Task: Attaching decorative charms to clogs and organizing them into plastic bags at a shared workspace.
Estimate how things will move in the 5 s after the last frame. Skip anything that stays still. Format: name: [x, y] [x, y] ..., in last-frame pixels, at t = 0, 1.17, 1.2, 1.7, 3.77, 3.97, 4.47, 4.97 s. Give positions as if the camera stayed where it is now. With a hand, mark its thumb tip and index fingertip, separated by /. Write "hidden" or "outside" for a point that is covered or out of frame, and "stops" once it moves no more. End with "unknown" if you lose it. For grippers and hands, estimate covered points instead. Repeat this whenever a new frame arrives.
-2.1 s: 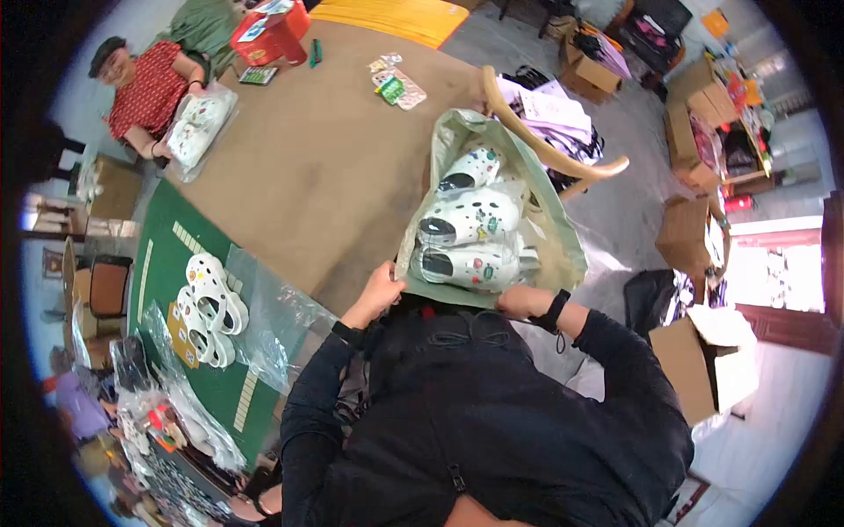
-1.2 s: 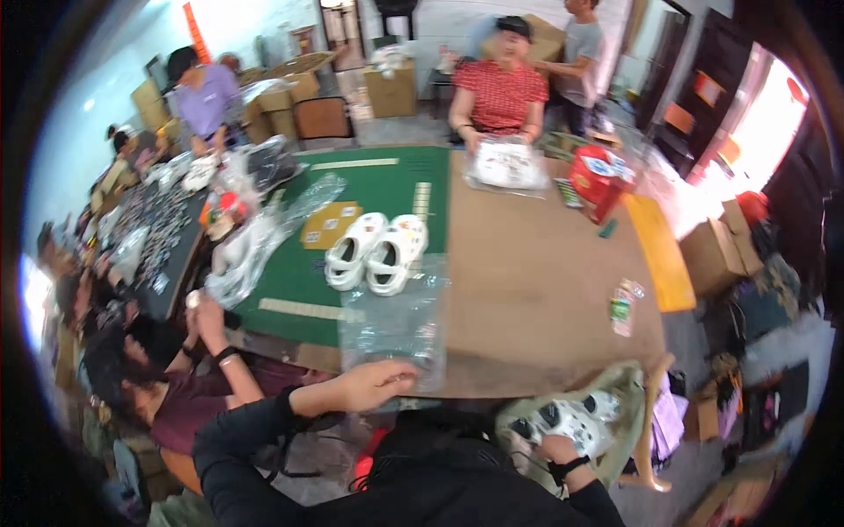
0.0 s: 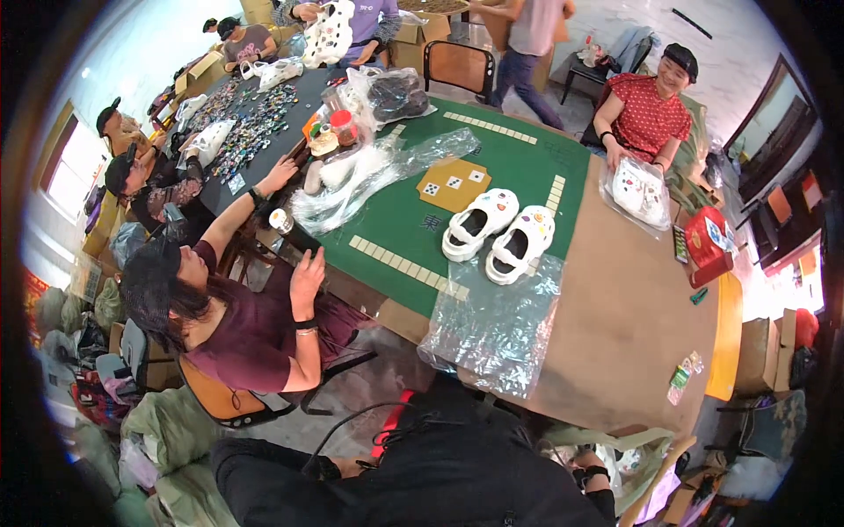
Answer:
white clog with many colorful charms: [328, 32] [328, 32] [328, 32] [328, 32] [405, 151] [405, 171] stops
left hand: [371, 473]/[382, 469] [411, 480]/[426, 476] [410, 476]/[425, 473] [370, 447]/[376, 445] [426, 182]/[427, 169] [438, 214]/[443, 196] [475, 248]/[467, 215] outside
right hand: [569, 468]/[575, 461] [575, 462]/[579, 457] [575, 462]/[579, 457] [580, 451]/[585, 446] [548, 412]/[554, 413] [544, 406]/[549, 407] [538, 393]/[543, 394] [527, 391]/[533, 387]

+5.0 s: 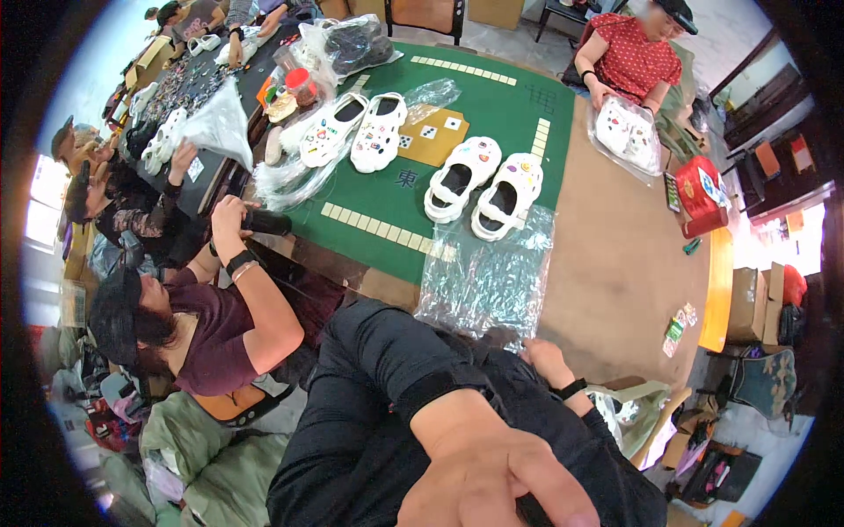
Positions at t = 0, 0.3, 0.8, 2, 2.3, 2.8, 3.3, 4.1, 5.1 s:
frosted plastic bag with printed label: [219, 124] [219, 124] [219, 124] [219, 124] [219, 124] [219, 124] [219, 124] [238, 152] [263, 135]
right hand: [523, 353]/[529, 348] [528, 353]/[534, 348] [531, 349]/[536, 344] [493, 301]/[494, 276] [463, 231]/[470, 194] [468, 231]/[469, 211] [473, 238]/[476, 218] [469, 248]/[470, 223] [459, 248]/[463, 226]

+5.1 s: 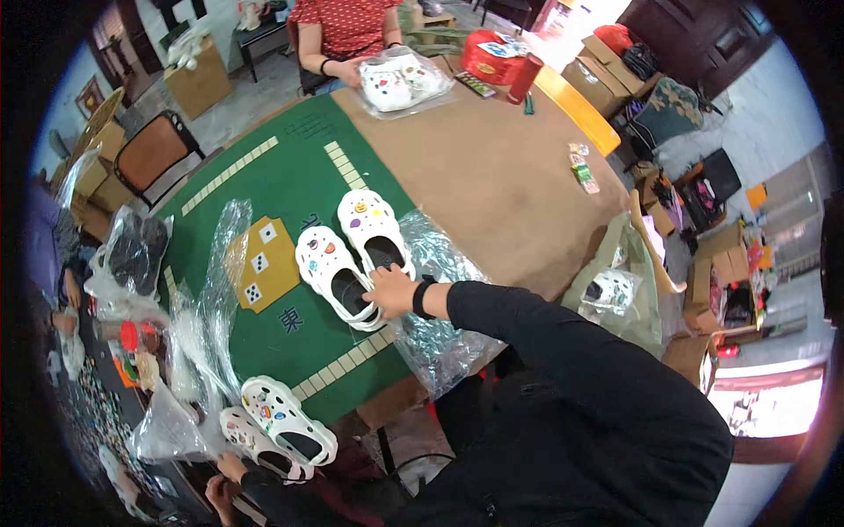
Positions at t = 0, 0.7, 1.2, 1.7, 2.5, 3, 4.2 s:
white clog with blue and red charms: [336, 275] [315, 216] [438, 157] [505, 157] [482, 183] [454, 162] [451, 166]
white clog with purple and yellow charms: [376, 235] [386, 224] [499, 170] [545, 169] [544, 172] [507, 145] [501, 148]
frosted plastic bag with printed label: [171, 426] [161, 412] [248, 195] [374, 227] [381, 258] [392, 270] [389, 288]
left hand: [227, 473]/[222, 465] [146, 403]/[136, 398] [280, 291]/[273, 271] [343, 315]/[338, 302] [382, 359]/[379, 346] [404, 373]/[401, 360] [432, 383]/[425, 372]
right hand: [387, 317]/[369, 299] [333, 270]/[330, 248] [453, 211]/[450, 191] [518, 193]/[516, 185] [496, 227]/[493, 212] [465, 197]/[467, 184] [471, 206]/[471, 192]

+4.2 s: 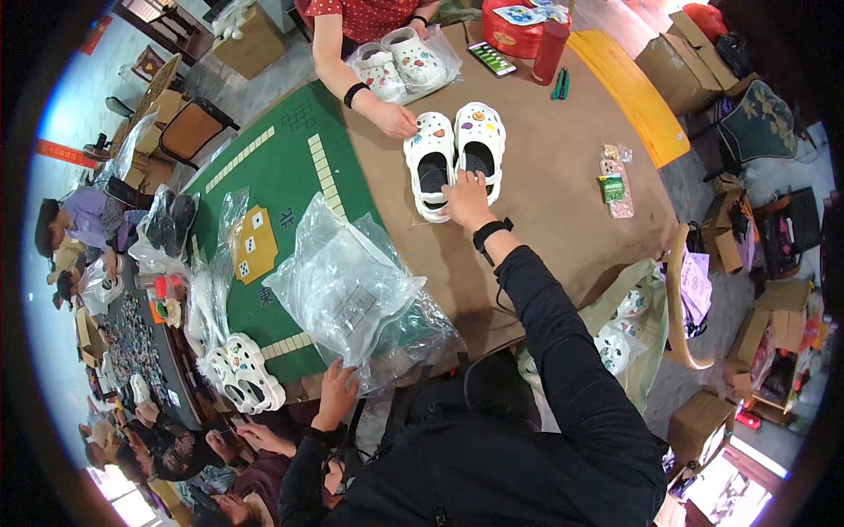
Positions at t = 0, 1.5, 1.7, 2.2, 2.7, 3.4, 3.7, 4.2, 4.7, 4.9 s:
white clog with blue and red charms: [430, 163] [421, 176] stops
white clog with purple and yellow charms: [479, 150] [473, 176] [475, 175] [472, 182] [472, 185] [474, 185] [470, 197] [468, 205] stops
small round yellow charm: [479, 116] [479, 116] [479, 116] [479, 146] [475, 145] [483, 146] [472, 160] [488, 148] [505, 135] [513, 130]
left hand: [356, 381]/[353, 370] [437, 338]/[448, 339] [441, 346]/[449, 346] [435, 359]/[441, 359] [431, 353]/[437, 352] [430, 352]/[437, 352] [435, 313]/[439, 307] [489, 238]/[479, 217] stops
right hand: [445, 213]/[447, 196] [425, 220]/[432, 204] [430, 219]/[435, 205] [486, 151]/[492, 145] [481, 148]/[489, 147] [493, 145]/[497, 145] [484, 164]/[489, 160] [477, 174]/[486, 171] [499, 157]/[500, 166] [532, 131]/[525, 140]

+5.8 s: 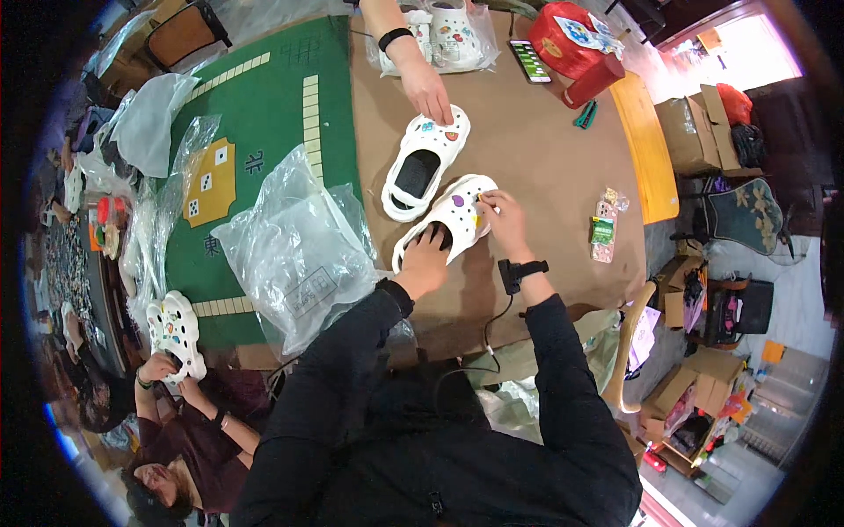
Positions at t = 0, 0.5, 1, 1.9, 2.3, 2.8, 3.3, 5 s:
white clog with purple and yellow charms: [448, 220] [447, 219] [445, 218] [449, 218] [448, 218] [449, 218] [450, 217] [498, 226]
small round yellow charm: [480, 199] [474, 198] [470, 199] [475, 199] [474, 198] [474, 198] [474, 196] [495, 167]
left hand: [447, 267]/[445, 246] [463, 208]/[475, 205] [463, 210]/[474, 205] [464, 212]/[475, 207] [464, 213]/[476, 209] [465, 214]/[477, 211] [463, 213]/[473, 208] [492, 267]/[493, 255]
right hand: [482, 201]/[484, 196] [483, 206]/[483, 199] [481, 210]/[482, 202] [478, 205]/[493, 194] [476, 204]/[492, 183] [473, 202]/[491, 183] [477, 200]/[488, 185] [500, 238]/[513, 203]

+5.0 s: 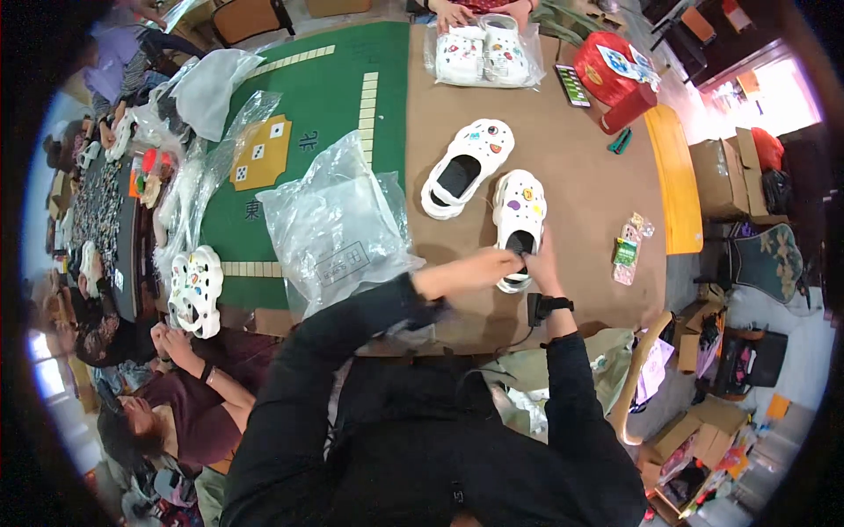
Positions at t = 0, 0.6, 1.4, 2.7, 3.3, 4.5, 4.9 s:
white clog with blue and red charms: [467, 166] [454, 166] [451, 180] [457, 197] [440, 178] [443, 215] [442, 215]
white clog with purple and yellow charms: [518, 224] [497, 186] stops
frosted plastic bag with printed label: [332, 229] [329, 239] [329, 233] [323, 224] [317, 245] stops
left hand: [510, 263]/[511, 255] [352, 314]/[340, 285] [372, 282]/[368, 253] [375, 272]/[373, 249] [441, 173]/[454, 168] [451, 214]/[462, 208] [450, 217]/[460, 212]
right hand: [520, 243]/[535, 212] [478, 177]/[484, 164] [467, 183]/[463, 164] [459, 112]/[465, 110] [476, 155]/[476, 152] [451, 194]/[456, 191] [451, 191]/[463, 169]

